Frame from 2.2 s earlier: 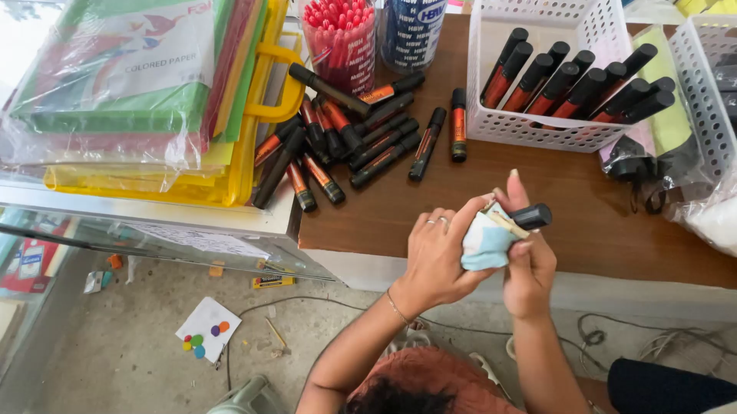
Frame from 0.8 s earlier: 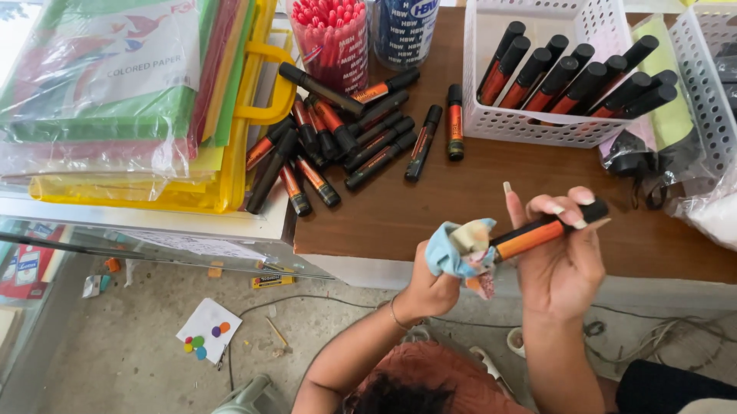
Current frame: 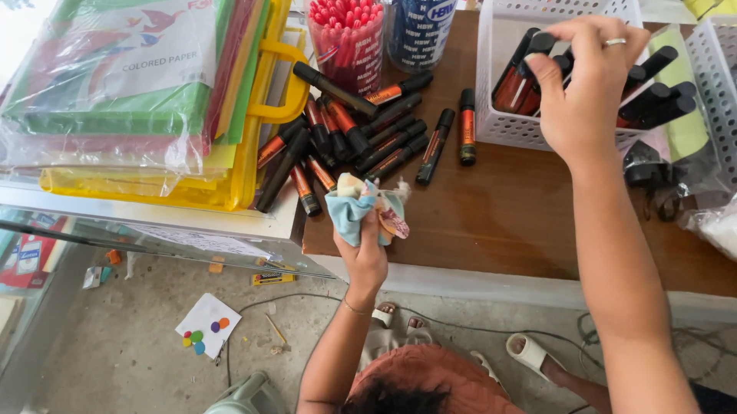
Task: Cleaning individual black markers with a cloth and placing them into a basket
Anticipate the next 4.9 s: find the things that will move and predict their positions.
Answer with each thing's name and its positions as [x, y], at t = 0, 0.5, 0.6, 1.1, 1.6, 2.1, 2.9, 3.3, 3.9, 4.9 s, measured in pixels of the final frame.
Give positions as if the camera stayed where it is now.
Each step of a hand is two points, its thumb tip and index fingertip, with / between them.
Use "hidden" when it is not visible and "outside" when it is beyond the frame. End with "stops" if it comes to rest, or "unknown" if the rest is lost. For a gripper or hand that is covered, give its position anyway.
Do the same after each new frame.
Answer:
light blue patterned cloth: [363, 209] [374, 207] [373, 206] [510, 342] [406, 167] [404, 179] [385, 171] [448, 207] [455, 233] [421, 267]
black marker with orange label: [468, 127] [468, 127] [468, 127] [469, 126] [457, 197] [443, 215] [421, 219] [438, 213] [421, 225] [433, 265]
left hand: [370, 210]/[369, 194] [380, 209]/[375, 195] [378, 210]/[377, 195] [520, 361]/[527, 312] [420, 178]/[404, 147] [424, 184]/[421, 175] [353, 156]/[410, 143] [427, 197]/[426, 198] [451, 234]/[447, 238] [394, 275]/[447, 242]
right hand: [531, 45]/[550, 34] [516, 73]/[547, 49] [505, 97]/[524, 88] [458, 157]/[497, 165] [473, 235]/[483, 219] [531, 300]/[533, 286] [450, 237]/[427, 268] [461, 234]/[437, 259] [474, 239]/[457, 221] [435, 266]/[426, 233]

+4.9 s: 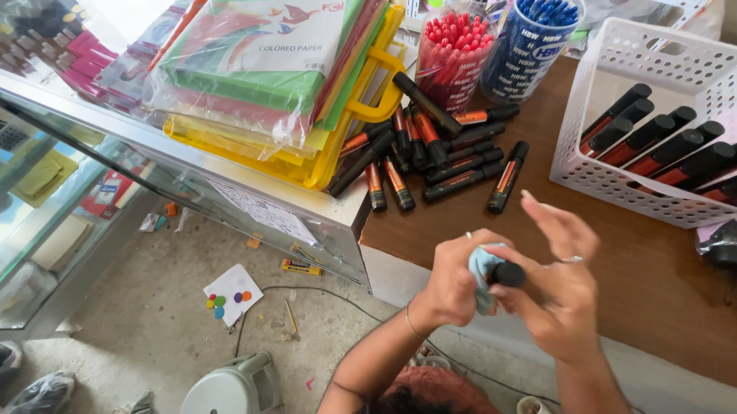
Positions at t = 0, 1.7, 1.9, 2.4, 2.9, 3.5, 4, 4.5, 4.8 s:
light blue patterned cloth: [484, 276] [453, 234] [453, 236] [455, 237] [456, 237] [445, 226] [450, 150] [468, 157] [513, 205]
black marker with orange label: [502, 274] [645, 50] [634, 68] [601, 108] [607, 108] stops
black marker with orange label: [427, 103] [427, 103] [427, 103] [427, 103] [427, 103] [426, 98] [472, 188] [507, 203] [528, 207]
left hand: [463, 273]/[510, 261] [450, 219]/[458, 200] [450, 220]/[458, 200] [451, 221]/[460, 202] [454, 223]/[462, 203] [439, 228]/[434, 185] [434, 137]/[419, 109] [461, 128]/[488, 121] [549, 215]/[551, 204]
right hand: [495, 280]/[494, 247] [652, 28]/outside [632, 56]/[656, 42] [593, 105]/[611, 91] [586, 85]/[607, 57] [445, 128]/[460, 119] [484, 203]/[476, 189] [528, 217]/[506, 216] [537, 216]/[504, 229]

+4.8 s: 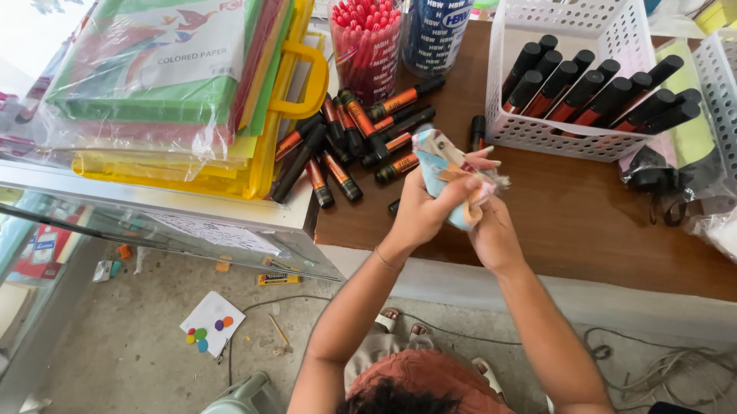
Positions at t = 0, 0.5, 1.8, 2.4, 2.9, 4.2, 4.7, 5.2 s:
light blue patterned cloth: [451, 178] [465, 201] [476, 250] [479, 242] [437, 241] [450, 244] [412, 251] [444, 254]
black marker with orange label: [461, 178] [468, 184] [468, 190] [470, 183] [510, 240] [646, 75] [656, 67] [656, 67]
black marker with orange label: [395, 207] [395, 207] [395, 207] [395, 207] [395, 207] [395, 207] [436, 188] [482, 207]
left hand: [485, 181]/[486, 170] [447, 169]/[457, 132] [501, 226]/[506, 234] [488, 206]/[483, 215] [420, 189]/[434, 203] [449, 212]/[461, 221] [424, 211]/[412, 203] [451, 219]/[452, 201]
right hand: [477, 184]/[450, 203] [494, 211]/[461, 229] [510, 233]/[476, 250] [467, 265]/[487, 264] [526, 254]/[529, 253] [656, 59]/[656, 59] [655, 32]/[690, 13] [480, 216]/[456, 202]

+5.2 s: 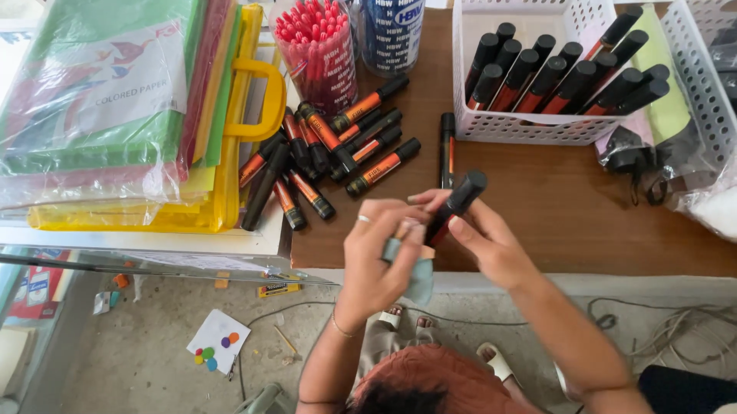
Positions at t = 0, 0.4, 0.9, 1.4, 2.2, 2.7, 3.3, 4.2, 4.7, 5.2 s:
light blue patterned cloth: [415, 267] [466, 283] [426, 258] [466, 306] [477, 313] [455, 290] [417, 270] [431, 262] [441, 252] [443, 289]
black marker with orange label: [451, 210] [471, 267] [462, 275] [435, 275] [457, 272] [502, 295] [561, 61] [507, 85] [502, 92] [502, 92]
black marker with orange label: [447, 152] [447, 152] [447, 152] [447, 152] [447, 152] [447, 152] [447, 152] [447, 152] [439, 162] [467, 189]
left hand: [418, 230]/[417, 210] [470, 249]/[487, 250] [411, 225]/[415, 196] [483, 278]/[476, 279] [496, 278]/[500, 278] [463, 288]/[459, 269] [431, 245]/[417, 245] [453, 235]/[438, 217] [459, 203]/[442, 210] [459, 275]/[455, 227]
right hand: [451, 219]/[427, 206] [456, 276]/[445, 284] [473, 287]/[452, 283] [471, 266]/[435, 275] [459, 292]/[447, 284] [490, 304]/[506, 276] [562, 50]/[589, 43] [508, 79]/[524, 66] [534, 86]/[555, 80] [460, 198]/[451, 172]

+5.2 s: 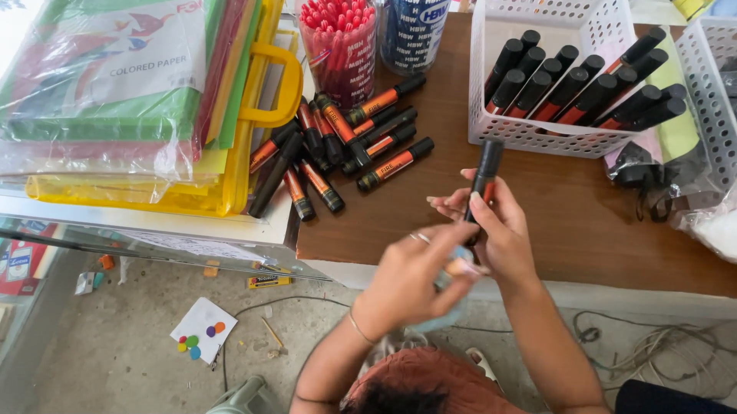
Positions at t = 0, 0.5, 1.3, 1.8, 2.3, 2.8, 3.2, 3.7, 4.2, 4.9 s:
light blue patterned cloth: [451, 287] [475, 256] [455, 270] [442, 245] [470, 252] [484, 283] [436, 278] [409, 258] [403, 246] [391, 252]
black marker with orange label: [481, 190] [485, 238] [456, 215] [447, 212] [486, 224] [518, 282] [607, 214] [595, 86] [558, 95] [554, 96]
left hand: [468, 274]/[468, 227] [483, 223]/[485, 216] [454, 228]/[483, 237] [418, 187]/[454, 206] [491, 238]/[465, 218] [491, 293]/[471, 267] [465, 280]/[448, 261] [441, 248]/[434, 228] [430, 213]/[412, 200] [378, 168]/[377, 165]
right hand: [472, 199]/[464, 173] [473, 266]/[473, 262] [486, 236]/[467, 260] [432, 285]/[446, 292] [492, 258]/[495, 218] [519, 292]/[517, 268] [622, 205]/[593, 183] [632, 65]/[639, 38] [553, 80]/[580, 64] [438, 171]/[430, 180]

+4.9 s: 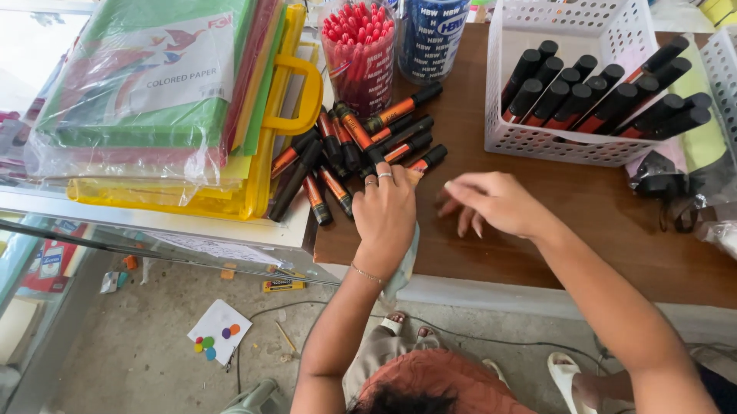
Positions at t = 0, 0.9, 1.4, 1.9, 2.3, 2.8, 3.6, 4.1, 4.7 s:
light blue patterned cloth: [403, 262] [447, 230] [466, 262] [406, 249] [485, 290] [509, 282] [470, 257] [472, 276] [408, 333]
black marker with orange label: [419, 166] [459, 218] [482, 246] [457, 234] [461, 225] [470, 215] [448, 216] [477, 229] [498, 285]
left hand: [392, 179]/[391, 175] [445, 206]/[436, 183] [453, 196]/[453, 207] [440, 187]/[422, 158] [493, 275]/[492, 240] [501, 259]/[488, 217] [483, 242]/[474, 242] [475, 248]/[475, 242] [435, 314]/[455, 300]
right hand: [452, 183]/[443, 191] [460, 232]/[450, 218] [484, 246]/[464, 260] [486, 251]/[454, 254] [480, 248]/[467, 257] [482, 244]/[489, 229] [504, 265]/[460, 265] [523, 280]/[524, 245] [533, 283]/[516, 260]

